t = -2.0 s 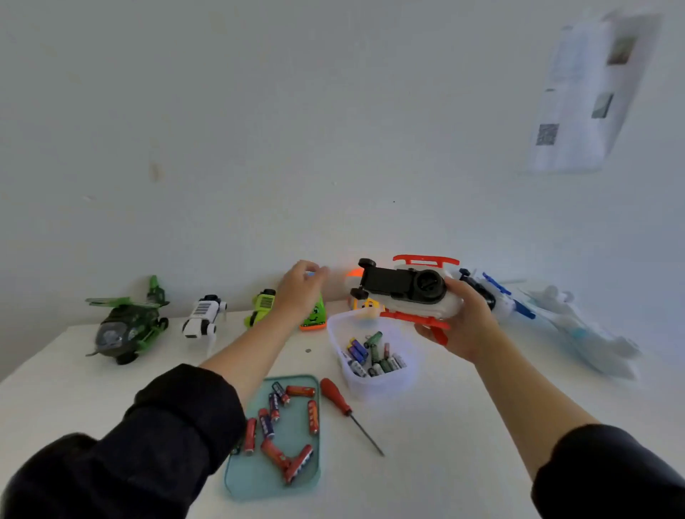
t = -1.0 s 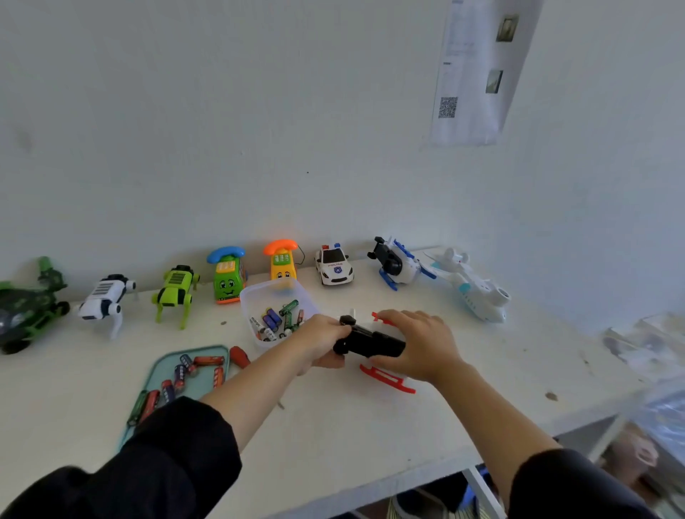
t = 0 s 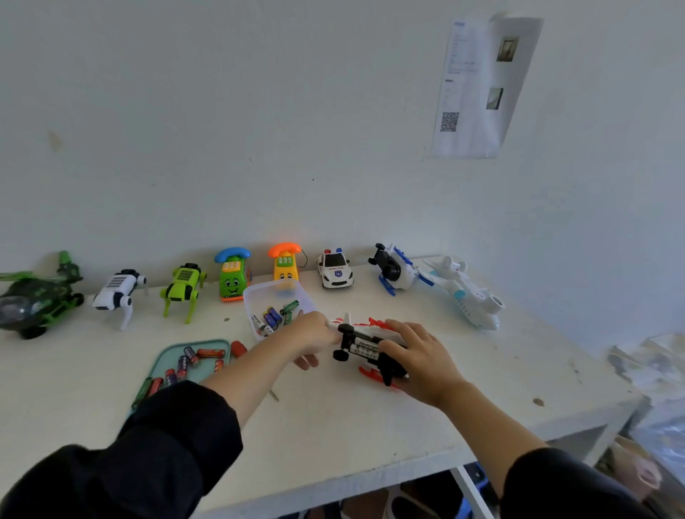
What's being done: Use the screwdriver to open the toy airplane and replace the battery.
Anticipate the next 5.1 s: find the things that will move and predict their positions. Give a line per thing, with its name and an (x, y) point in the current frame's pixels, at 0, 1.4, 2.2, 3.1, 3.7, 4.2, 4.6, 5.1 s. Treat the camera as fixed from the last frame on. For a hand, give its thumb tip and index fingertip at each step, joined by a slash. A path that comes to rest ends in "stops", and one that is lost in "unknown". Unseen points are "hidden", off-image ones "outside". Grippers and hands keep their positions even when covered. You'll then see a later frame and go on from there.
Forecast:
white and red toy helicopter: (377, 354) (391, 315) (386, 317) (383, 323) (382, 325) stops
red-handled screwdriver: (241, 352) (329, 253) (320, 293) (344, 287) (334, 241) (371, 281) (393, 262) (388, 275)
black battery cover: (390, 366) (411, 307) (401, 308) (401, 308) (401, 312) stops
white battery: (364, 351) (383, 307) (374, 308) (363, 295) hidden hidden hidden hidden
white battery: (366, 344) (387, 301) (379, 302) (377, 312) (376, 314) stops
left hand: (337, 334)/(329, 344) (333, 251)/(320, 232) (300, 286)/(301, 282) (351, 290)/(349, 288) (342, 238)/(332, 236) (359, 257)/(359, 265) (402, 261)/(390, 255) (379, 275)/(385, 270)
right hand: (388, 387)/(379, 353) (393, 312)/(408, 289) (384, 311)/(398, 284) (384, 319)/(392, 293) (385, 328)/(389, 300) (388, 330)/(389, 301) stops

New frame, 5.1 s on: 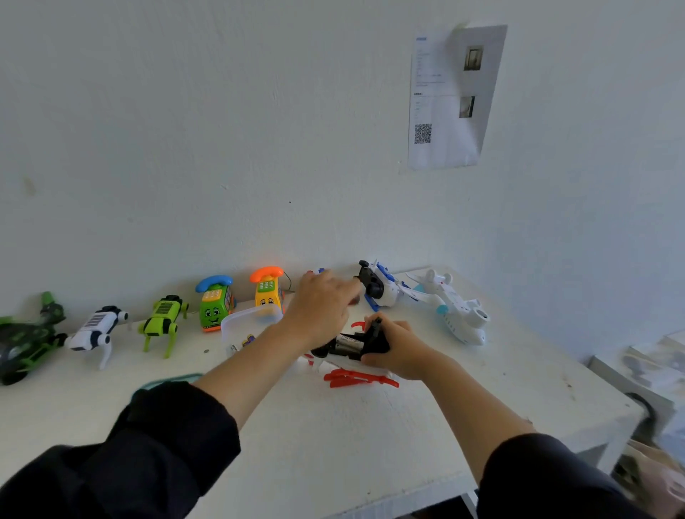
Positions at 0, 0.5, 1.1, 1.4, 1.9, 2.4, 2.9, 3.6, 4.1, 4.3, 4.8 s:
white and red toy helicopter: (359, 354) (365, 352) (356, 345) (356, 345) (354, 347) (357, 348) (356, 351) (357, 352) (356, 353) (352, 352) (344, 346)
red-handled screwdriver: (353, 299) (324, 332) (280, 292) (316, 294) (311, 305) (293, 318) (316, 315) (341, 335) (325, 329) (254, 381) (201, 373)
black battery cover: (376, 336) (375, 336) (371, 334) (368, 334) (366, 337) (374, 340) (371, 342) (363, 341) (363, 344) (363, 344) (355, 340)
white battery: hidden hidden hidden hidden hidden hidden (343, 339) (349, 338) (296, 317) (276, 308) hidden
left hand: (346, 298)/(353, 293) (347, 333)/(347, 331) (280, 296)/(278, 295) (322, 284)/(312, 269) (314, 294)/(305, 282) (278, 304)/(272, 306) (305, 296)/(300, 296) (344, 332)/(339, 328) (341, 327)/(341, 328) (283, 312)/(288, 318) (192, 346)/(186, 339)
right hand: (362, 358)/(361, 327) (361, 358)/(361, 326) (353, 348)/(364, 319) (351, 347)/(363, 318) (351, 351)/(358, 322) (358, 352)/(365, 325) (356, 357)/(360, 327) (346, 353)/(355, 326) (345, 356)/(355, 331) (341, 372)/(356, 329) (339, 342)/(356, 322)

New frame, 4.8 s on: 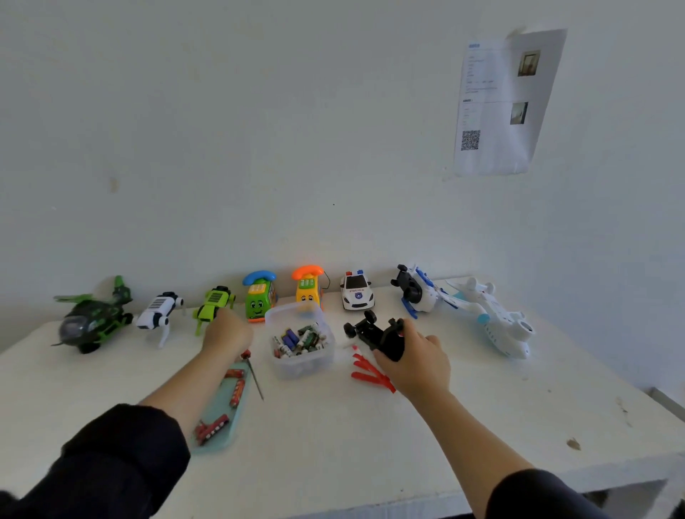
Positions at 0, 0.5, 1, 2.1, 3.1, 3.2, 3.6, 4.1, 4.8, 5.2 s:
white and red toy helicopter: (381, 346) (374, 359) (370, 372) (377, 372) (383, 369) (384, 368) (381, 368) (376, 368) (353, 367) (355, 365)
red-handled screwdriver: (247, 358) (256, 383) stops
black battery cover: (393, 340) (384, 368) (380, 381) (387, 382) (389, 378) (390, 378) (387, 378) (382, 378) (360, 378) (361, 377)
red battery: (213, 429) (213, 429) (213, 429) (350, 351) (375, 353) (375, 354) (374, 356) (368, 359) (349, 353) (351, 352)
left hand: (240, 333)/(234, 327) (242, 341)/(240, 342) (225, 359)/(222, 364) (347, 341)/(339, 341) (367, 355)/(361, 347) (366, 350)/(365, 349) (359, 341)/(364, 338) (361, 352)/(367, 343) (226, 372)/(223, 378) (237, 380)/(246, 378)
right hand: (377, 341)/(394, 323) (364, 366)/(384, 347) (361, 379)/(382, 366) (370, 387)/(386, 361) (365, 382)/(392, 357) (367, 380)/(397, 353) (364, 383)/(389, 354) (359, 389)/(382, 358) (345, 380)/(364, 359) (346, 387)/(369, 357)

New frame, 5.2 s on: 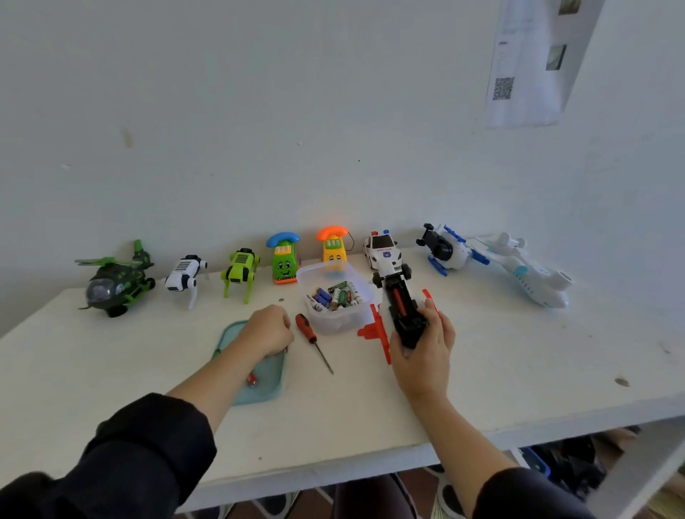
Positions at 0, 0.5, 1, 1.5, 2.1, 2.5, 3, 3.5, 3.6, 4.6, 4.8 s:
black battery cover: (410, 325) (401, 328) (396, 328) (393, 328) (398, 329) (399, 328) (398, 328) (398, 331) (399, 328) (418, 324) (414, 306)
orange-red battery: (286, 345) (388, 298) (391, 303) (387, 309) (381, 304) (382, 303) hidden hidden hidden (397, 303) (396, 298)
orange-red battery: (271, 329) (271, 329) (271, 329) (271, 329) (272, 330) (286, 310) (384, 297) (392, 304) (390, 297) (403, 299) (402, 294)
left hand: (282, 334)/(290, 332) (384, 285)/(381, 284) (389, 291)/(384, 290) (375, 295)/(369, 299) (280, 313)/(287, 306) (284, 305)/(287, 301) (387, 289)/(385, 286) (399, 307)/(398, 296) (400, 309)/(391, 272) (395, 289)/(384, 280) (389, 293)/(390, 282)
right hand: (395, 335)/(417, 306) (386, 332)/(412, 302) (383, 340)/(402, 311) (374, 348)/(394, 309) (383, 341)/(402, 309) (385, 334)/(406, 302) (383, 337)/(405, 305) (380, 335)/(405, 305) (382, 335)/(407, 303) (402, 334)/(423, 307) (402, 331)/(417, 304)

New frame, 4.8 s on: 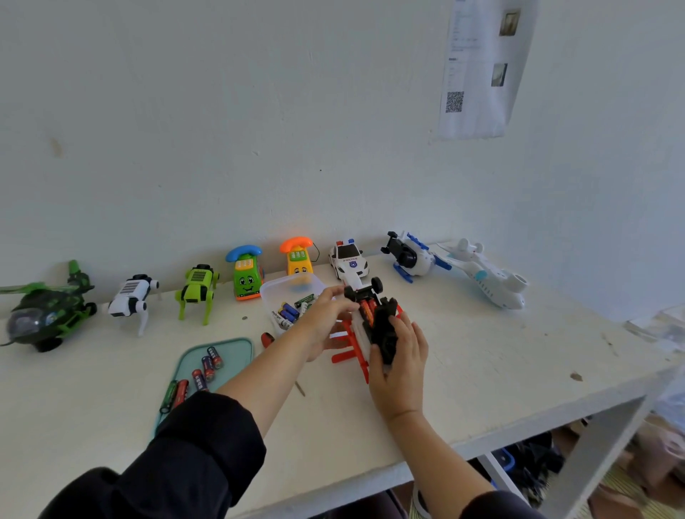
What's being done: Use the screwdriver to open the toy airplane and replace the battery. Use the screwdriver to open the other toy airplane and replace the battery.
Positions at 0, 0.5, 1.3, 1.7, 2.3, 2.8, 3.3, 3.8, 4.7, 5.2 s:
white and red toy helicopter: (376, 327) (370, 330) (366, 266) (184, 267) outside outside outside stops
black battery cover: (384, 319) (369, 318) hidden hidden hidden hidden hidden hidden hidden hidden
left hand: (358, 306)/(358, 295) (362, 294)/(345, 292) (350, 276)/(331, 277) (199, 261)/(176, 263) outside outside (253, 284)/(252, 264) (407, 370)/(386, 340) (399, 350)/(371, 327) (399, 350)/(373, 324)
right hand: (373, 346)/(387, 316) (370, 345)/(371, 326) (381, 281)/(371, 277) (219, 299)/(220, 285) (211, 345)/(231, 337) (217, 348)/(229, 330) (340, 274)/(338, 251) (475, 298)/(534, 271) (404, 278)/(425, 235) (405, 272)/(411, 242)

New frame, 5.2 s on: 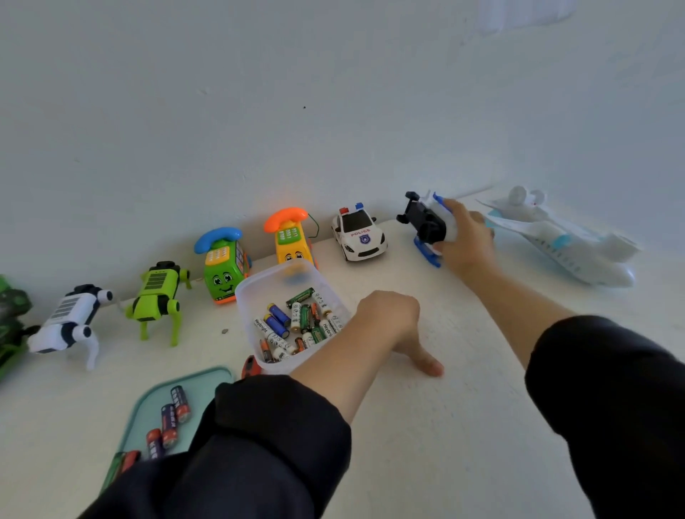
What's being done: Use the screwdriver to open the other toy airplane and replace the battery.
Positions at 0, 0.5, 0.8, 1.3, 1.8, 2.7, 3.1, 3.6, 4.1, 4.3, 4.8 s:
red-handled screwdriver: (250, 368) (250, 368) (250, 368) (250, 368) (252, 363) (254, 353) (295, 256) (302, 266) (352, 243) (355, 256) (330, 251)
white and blue toy helicopter: (439, 227) (437, 267) (426, 312) (418, 313) (417, 309) (407, 337) (399, 337) (389, 341) (381, 341) (377, 338) (374, 340)
left hand: (445, 367)/(402, 328) (384, 307)/(388, 280) (368, 309)/(352, 295) (360, 333)/(333, 311) (247, 395)/(247, 381) (224, 328)/(211, 311) (282, 244)/(252, 208) (296, 250)/(267, 213) (380, 231)/(377, 157) (375, 204)/(379, 166) (341, 219)/(348, 208)
right hand: (440, 243)/(445, 199) (470, 294)/(471, 247) (487, 338)/(471, 290) (410, 404)/(438, 334) (452, 396)/(436, 333) (426, 411)/(387, 331) (395, 349)/(419, 349) (392, 352)/(402, 344) (394, 348)/(422, 350) (396, 346)/(418, 344) (394, 348)/(391, 320)

